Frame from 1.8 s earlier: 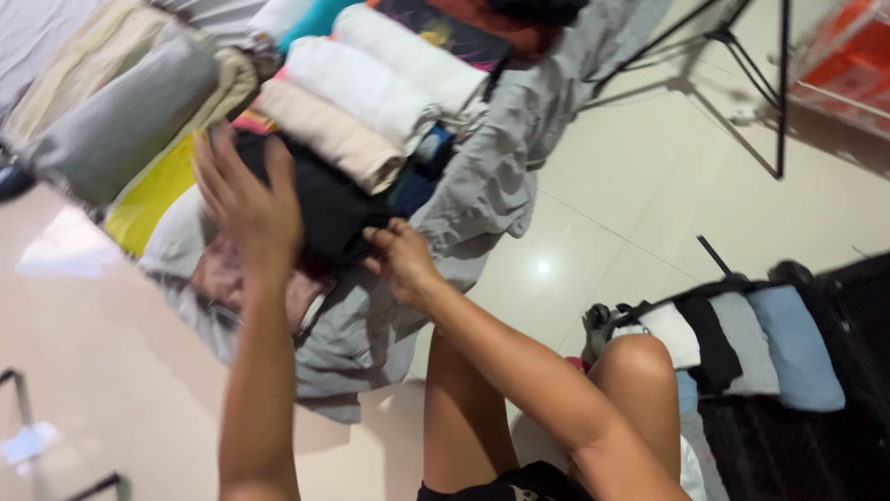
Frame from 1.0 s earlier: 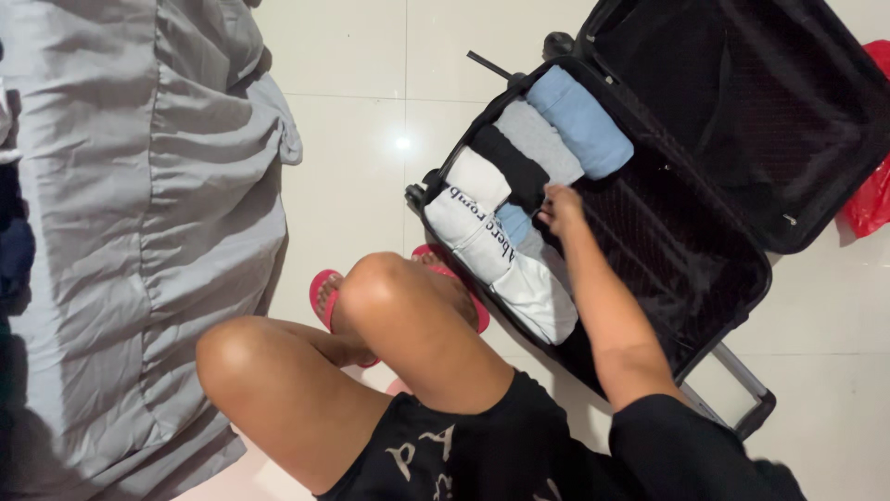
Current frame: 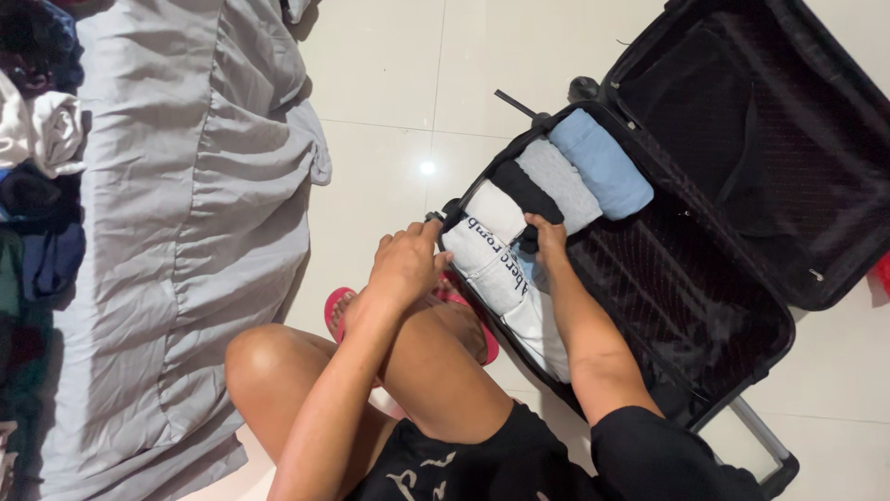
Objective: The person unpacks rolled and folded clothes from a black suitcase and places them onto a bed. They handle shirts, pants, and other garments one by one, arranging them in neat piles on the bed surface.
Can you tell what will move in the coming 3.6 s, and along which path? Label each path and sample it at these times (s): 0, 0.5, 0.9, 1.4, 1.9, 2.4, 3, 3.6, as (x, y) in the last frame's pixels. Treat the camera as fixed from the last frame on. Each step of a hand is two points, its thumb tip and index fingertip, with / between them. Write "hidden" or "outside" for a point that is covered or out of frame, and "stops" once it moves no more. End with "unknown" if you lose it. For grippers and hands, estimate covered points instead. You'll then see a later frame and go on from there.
black ruffled rolled garment: (527, 195) (584, 181) (377, 232) outside outside outside hidden hidden
left hand: (447, 256)/(434, 226) (445, 254)/(430, 224) (399, 250)/(374, 195) outside outside outside (407, 253)/(425, 210) (473, 238)/(471, 224)
right hand: (527, 216)/(533, 207) (591, 195)/(592, 191) (449, 240)/(428, 224) (296, 302)/(282, 288) (342, 275)/(334, 270) (443, 235)/(421, 231) (578, 214)/(578, 214) (504, 213)/(514, 211)

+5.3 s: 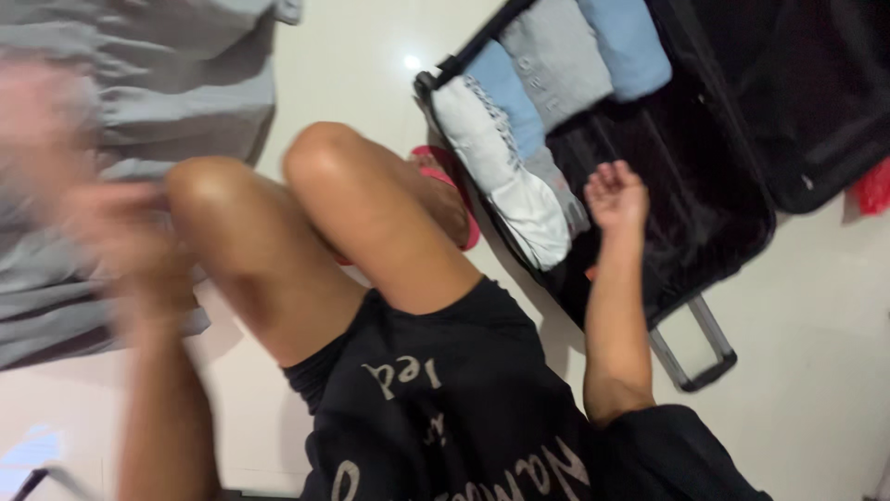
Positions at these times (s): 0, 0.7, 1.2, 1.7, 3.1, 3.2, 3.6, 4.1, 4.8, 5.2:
white folded garment: (533, 217) (528, 213) (531, 213) (535, 215) (173, 156) outside outside outside hidden hidden
left hand: (180, 170)/(88, 84) (478, 187)/(464, 164) (476, 197)/(462, 181) (476, 198)/(463, 181) (313, 116)/(327, 59) (101, 115)/(109, 38) unknown
right hand: (621, 159)/(614, 164) (538, 232)/(564, 223) (541, 231)/(545, 228) (548, 229)/(542, 224) (495, 214)/(463, 127) (456, 201)/(416, 126) (383, 137)/(356, 105) (319, 93)/(301, 80) outside outside

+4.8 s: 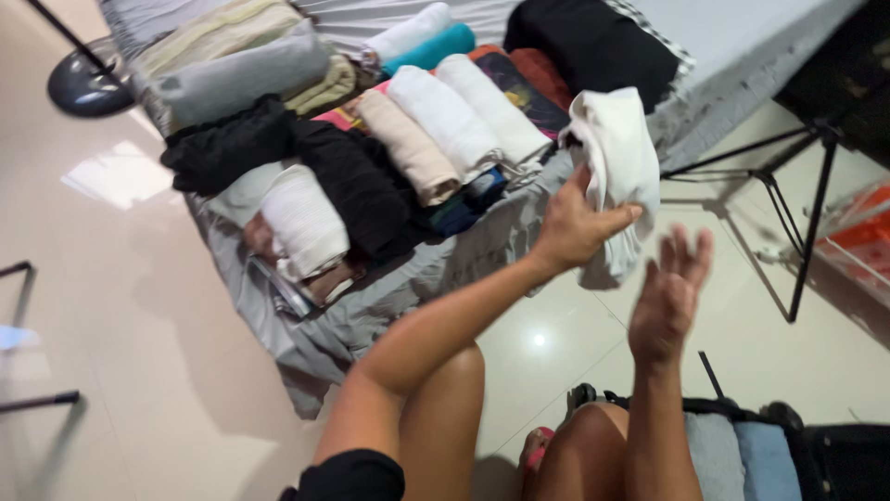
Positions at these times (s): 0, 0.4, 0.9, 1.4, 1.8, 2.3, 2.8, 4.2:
white folded garment: (615, 178) (600, 208) (640, 226) (638, 299) (636, 337) (720, 8) (648, 4) hidden
left hand: (635, 211)/(614, 165) (632, 235)/(613, 206) (651, 269)/(644, 239) (553, 250)/(618, 263) (582, 291)/(586, 297) outside outside (641, 385)/(627, 389)
right hand: (673, 285)/(706, 237) (640, 300)/(626, 260) (663, 294)/(677, 272) (713, 321)/(694, 302) (679, 367)/(702, 332) (760, 32)/(818, 20) (669, 43)/(690, 31) outside

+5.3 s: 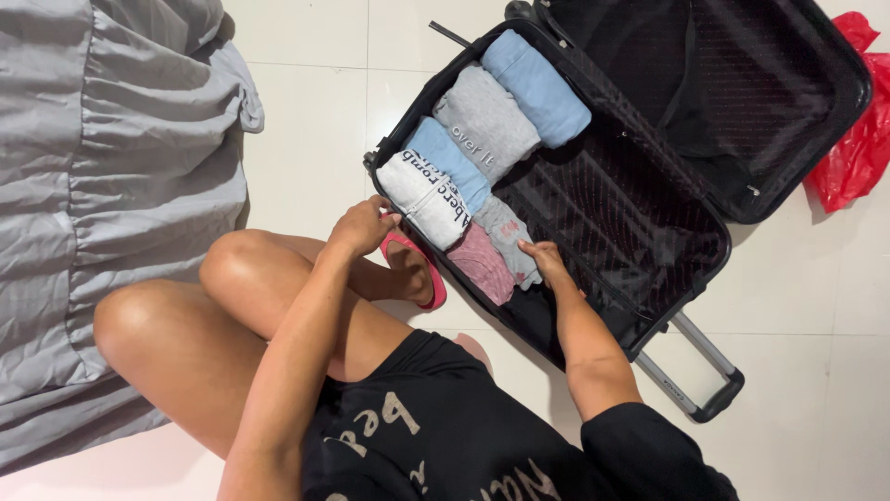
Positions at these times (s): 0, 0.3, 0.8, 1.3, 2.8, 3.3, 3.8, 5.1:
grey garment with pink print: (509, 239) (510, 243) (520, 239) (541, 164) outside hidden outside outside
pink folded garment: (480, 263) (480, 263) (480, 263) (480, 263) (487, 288) (370, 127) outside outside
left hand: (398, 218)/(386, 206) (410, 220)/(399, 211) (474, 242)/(463, 243) (488, 186)/(485, 162) (328, 243)/(327, 197) (120, 267)/(140, 201) (105, 233)/(131, 182) (65, 265)/(69, 198)
right hand: (520, 239)/(533, 243) (516, 239)/(509, 245) (515, 255)/(510, 257) (536, 218)/(517, 185) (513, 281)/(512, 275) (471, 96)/(458, 68) outside outside

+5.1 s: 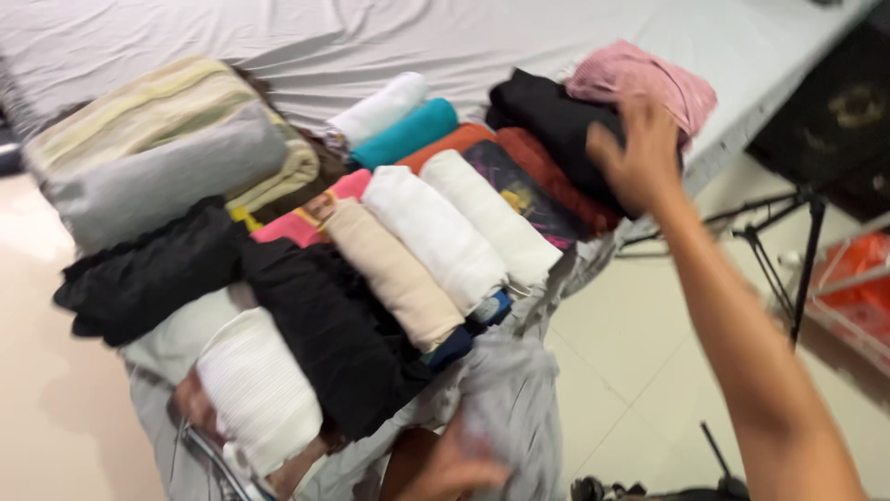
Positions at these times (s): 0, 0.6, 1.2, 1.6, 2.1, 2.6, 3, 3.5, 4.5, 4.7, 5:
grey garment with pink print: (512, 411) outside (379, 47) (368, 52) (368, 52) hidden hidden hidden hidden hidden hidden
left hand: (500, 471)/(494, 387) (338, 32)/outside (387, 79)/(351, 57) (397, 65)/(372, 41) (633, 276)/(632, 220) outside (623, 493)/(619, 497) outside outside outside outside
right hand: (588, 141)/(616, 88) (537, 229)/(535, 210) (541, 226)/(536, 207) (536, 223)/(533, 203) (623, 282)/(627, 238) outside outside outside outside outside outside

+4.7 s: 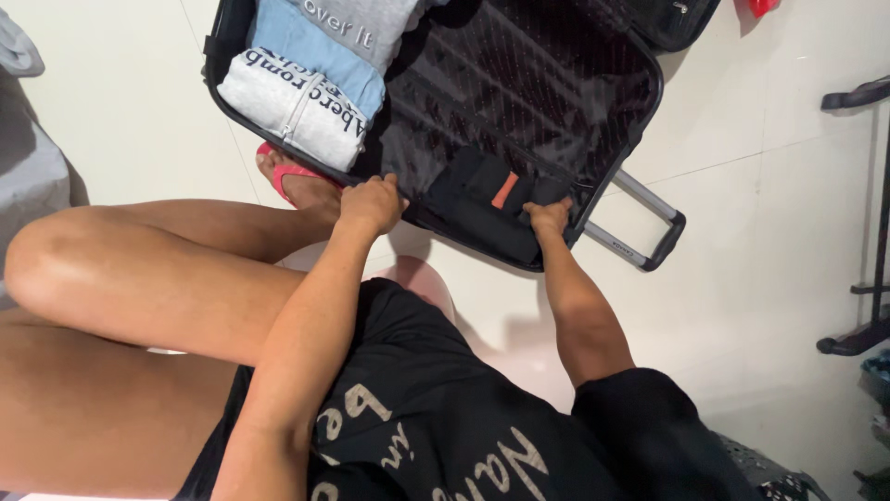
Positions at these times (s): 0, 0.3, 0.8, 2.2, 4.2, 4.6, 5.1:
dark rolled garment with colored print: (553, 192) (577, 181) (500, 200) outside hidden hidden hidden
black and orange folded garment: (494, 184) (494, 184) (494, 184) (494, 184) (494, 184) (477, 217) (492, 201)
left hand: (406, 201)/(390, 184) (430, 202)/(415, 174) (517, 234)/(506, 158) unknown
right hand: (527, 205)/(572, 196) (564, 193)/(608, 180) (517, 196)/(519, 153) (431, 237)/(459, 184) (380, 87)/(371, 81) (500, 177)/(498, 181) (451, 205)/(464, 204)

